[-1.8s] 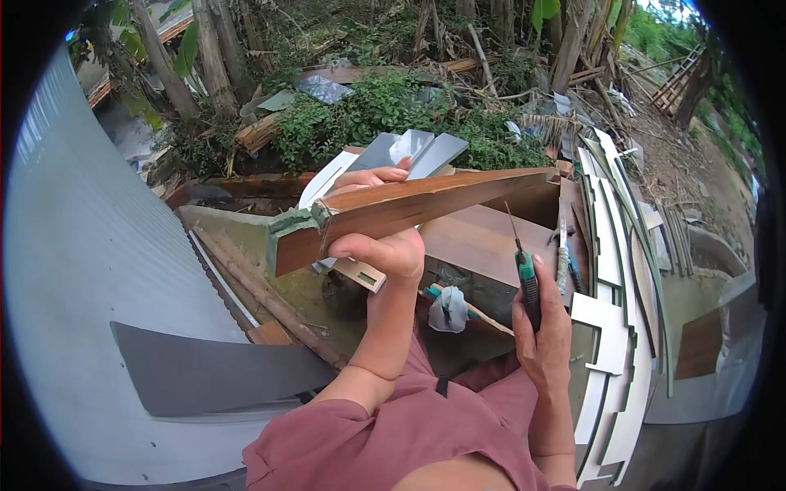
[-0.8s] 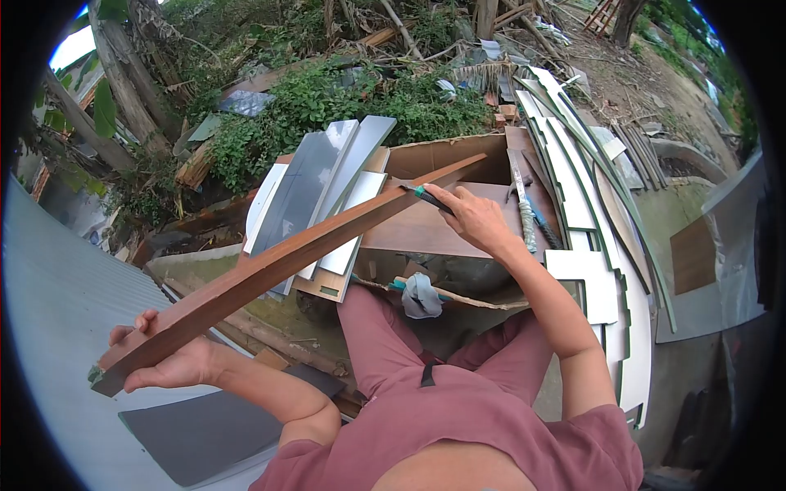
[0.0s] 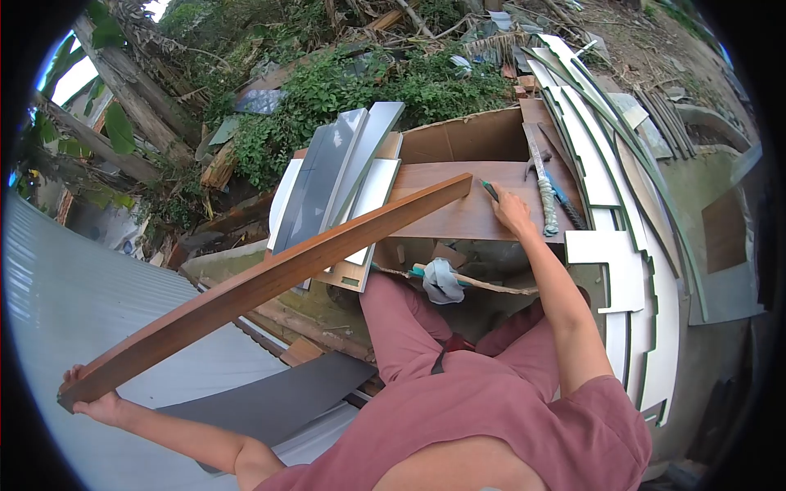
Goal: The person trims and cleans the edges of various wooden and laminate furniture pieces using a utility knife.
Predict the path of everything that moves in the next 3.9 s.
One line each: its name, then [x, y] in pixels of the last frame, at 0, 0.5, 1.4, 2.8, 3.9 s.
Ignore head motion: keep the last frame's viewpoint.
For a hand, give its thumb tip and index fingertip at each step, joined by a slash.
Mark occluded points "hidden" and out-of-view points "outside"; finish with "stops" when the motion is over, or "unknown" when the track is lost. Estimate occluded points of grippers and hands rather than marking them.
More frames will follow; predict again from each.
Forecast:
green and black utility knife: [489, 189] [319, 28] hidden [481, 191] [369, 153]
long brown wood-grain plank: [289, 268] [135, 141] [166, 19] [241, 130] [245, 258]
right hand: [495, 202]/[493, 183] [336, 60]/[332, 14] unknown

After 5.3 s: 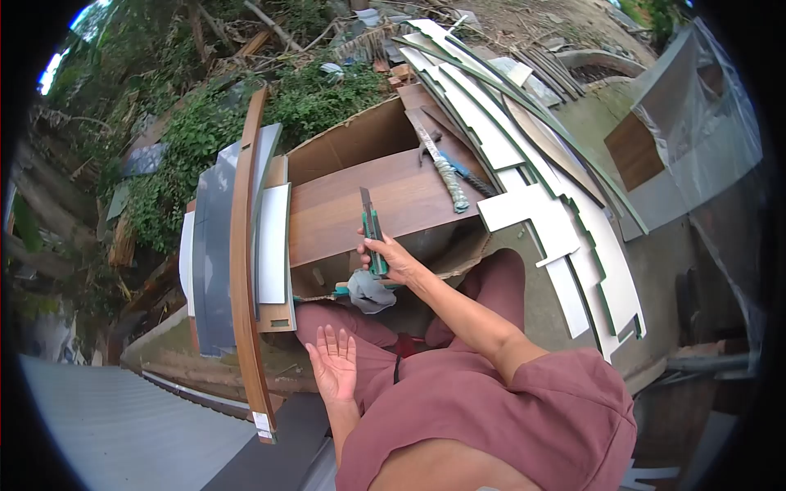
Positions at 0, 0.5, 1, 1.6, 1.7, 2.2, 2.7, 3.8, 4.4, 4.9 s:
green and black utility knife: [372, 232] [447, 302] [452, 298] [449, 301] [451, 305] [312, 332] [314, 285] [370, 217] [285, 276] [267, 314]
short white strip with green edges: [473, 104] [473, 104] [484, 120] [320, 125] [287, 169] [267, 247] [265, 268] [256, 255] [256, 281] [263, 284]
left hand: [304, 346]/[319, 328] [544, 236]/[537, 219] [566, 204]/[570, 198] [285, 90]/[288, 65] [186, 167]/[194, 138] [165, 350]/[154, 327] [178, 363]/[166, 336] [133, 328]/[129, 312] [142, 375]/[151, 337] [148, 380]/[166, 346]
right hand: [368, 240]/[361, 232] [443, 307]/[432, 302] [449, 305]/[437, 300] [446, 308]/[436, 303] [450, 316]/[439, 309] [350, 365]/[329, 302] [340, 316]/[322, 264] [375, 228]/[376, 213] [314, 303]/[292, 258] [309, 342]/[273, 299]

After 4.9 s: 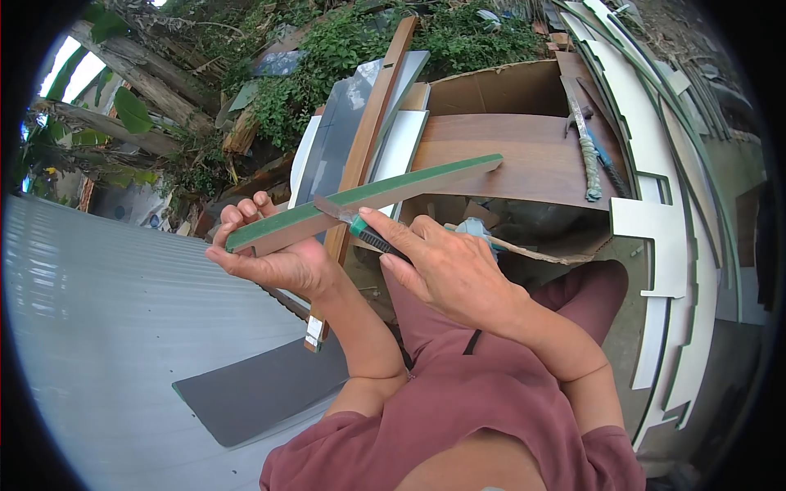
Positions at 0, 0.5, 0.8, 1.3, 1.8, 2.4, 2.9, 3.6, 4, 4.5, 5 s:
green and black utility knife: [359, 226] [497, 170] [507, 166] [518, 170] [514, 169] [517, 172] [518, 171] [524, 228] [523, 300] [518, 303] [514, 300]
short white strip with green edges: [368, 196] [379, 192] [379, 189] [376, 195] [300, 153] [322, 150] [326, 145] stops
long thin green-edged strip: [688, 123] [688, 123] [688, 123] [688, 123] [688, 123] [688, 123] [688, 123] [688, 123] [688, 123] [688, 123] [686, 152]
left hand: [205, 254]/[237, 226] [205, 247]/[236, 222] [205, 243]/[235, 218] [220, 257]/[248, 237] [229, 266]/[239, 245] [287, 227]/[294, 221] [303, 213]/[295, 216] [349, 170]/[336, 158] [645, 277]/[652, 256] [726, 255]/[744, 234] unknown
right hand: [391, 269]/[370, 212] [504, 184]/[504, 164] [512, 177]/[513, 162] [517, 178]/[522, 163] [514, 181]/[521, 162] [517, 183]/[524, 165] [517, 183]/[525, 165] [519, 242]/[525, 222] [521, 308]/[510, 304] [515, 312]/[511, 314] [513, 312]/[510, 313]

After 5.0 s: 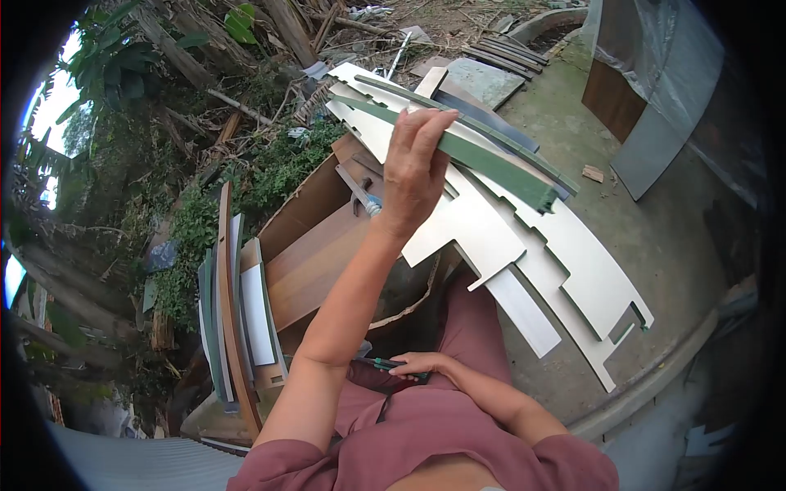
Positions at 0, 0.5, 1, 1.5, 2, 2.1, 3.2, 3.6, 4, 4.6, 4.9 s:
green and black utility knife: [386, 365] [383, 349] [207, 430] [203, 437] [259, 327] [262, 320] [196, 389] [209, 367] [275, 294] [280, 296] [283, 317]
long thin green-edged strip: [442, 141] [200, 347] [205, 415] [211, 416] [236, 398] [241, 397] [209, 393] [208, 392] [204, 379] [207, 371] [199, 381]
left hand: [440, 145]/[452, 114] [115, 462]/[114, 449] outside/[156, 468] outside/[161, 477] outside outside unknown
right hand: [390, 374]/[393, 375] [384, 363]/[379, 354] [233, 441]/[199, 423] [231, 443]/[197, 429] [276, 337]/[259, 318] [279, 330]/[263, 312] [226, 400]/[196, 378] [238, 382]/[211, 358] [287, 304]/[279, 286] [290, 310]/[285, 287] [295, 329]/[288, 307]

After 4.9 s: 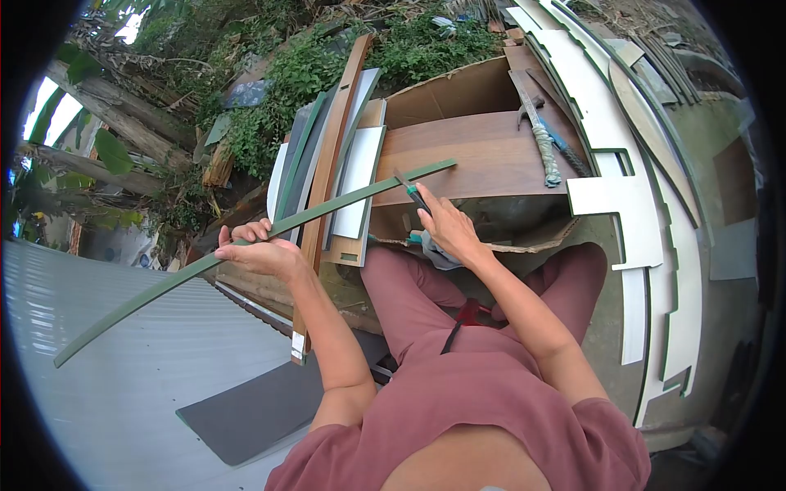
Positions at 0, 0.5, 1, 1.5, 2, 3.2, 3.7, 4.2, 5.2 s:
green and black utility knife: [414, 193] [464, 174] [485, 178] [448, 173] [400, 174] [509, 134] [521, 247] [500, 262] [525, 305]
long thin green-edged strip: [264, 232] [264, 218] [190, 235] [312, 205] [364, 196] [297, 174] [294, 173] [310, 136] [298, 159]
left hand: [211, 260]/[227, 226] [213, 242]/[228, 211] [124, 191]/[152, 167] [307, 173]/[327, 184] [343, 223]/[361, 235] [286, 179]/[287, 171] [302, 154]/[297, 148] [303, 157]/[299, 151] [704, 237]/[724, 224]
right hand: [423, 212]/[424, 183] [465, 187]/[474, 168] [485, 190]/[492, 171] [457, 194]/[456, 160] [425, 192]/[400, 163] [512, 152]/[516, 125] [523, 268]/[527, 245] [504, 276]/[499, 261] [521, 297]/[509, 288]

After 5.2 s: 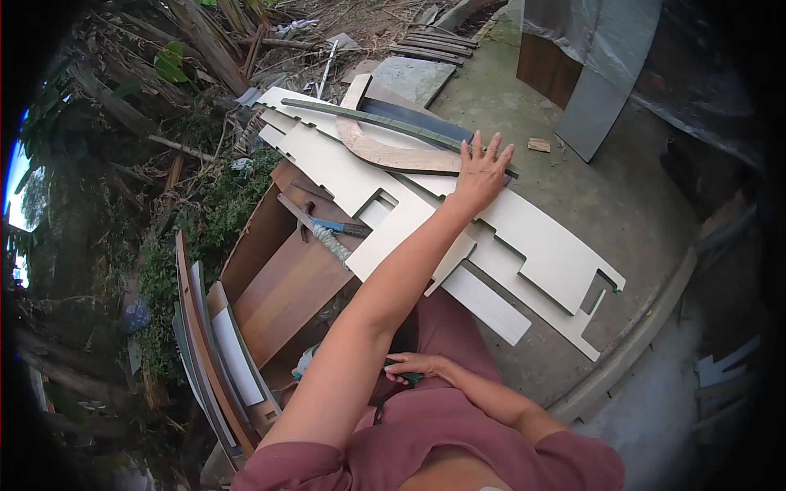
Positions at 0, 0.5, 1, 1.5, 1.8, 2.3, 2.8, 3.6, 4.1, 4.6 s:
green and black utility knife: [399, 371] [381, 361] [366, 359] outside [161, 475] [255, 324] [283, 286] outside [224, 356] [270, 286]
dark gray strip with green edges: [399, 125] [230, 117] [171, 396] [184, 432] [191, 432] [203, 410] [199, 411] [186, 439] [194, 424] [199, 420]
left hand: [503, 177]/[511, 145] [196, 127]/[165, 125] unknown
right hand: [387, 370]/[378, 368] [387, 369]/[378, 368] [366, 361]/[359, 356] outside/[134, 488] [194, 483]/[159, 463] [268, 332]/[258, 315] [286, 294]/[282, 278] outside [242, 361]/[223, 345] [276, 291]/[270, 280]

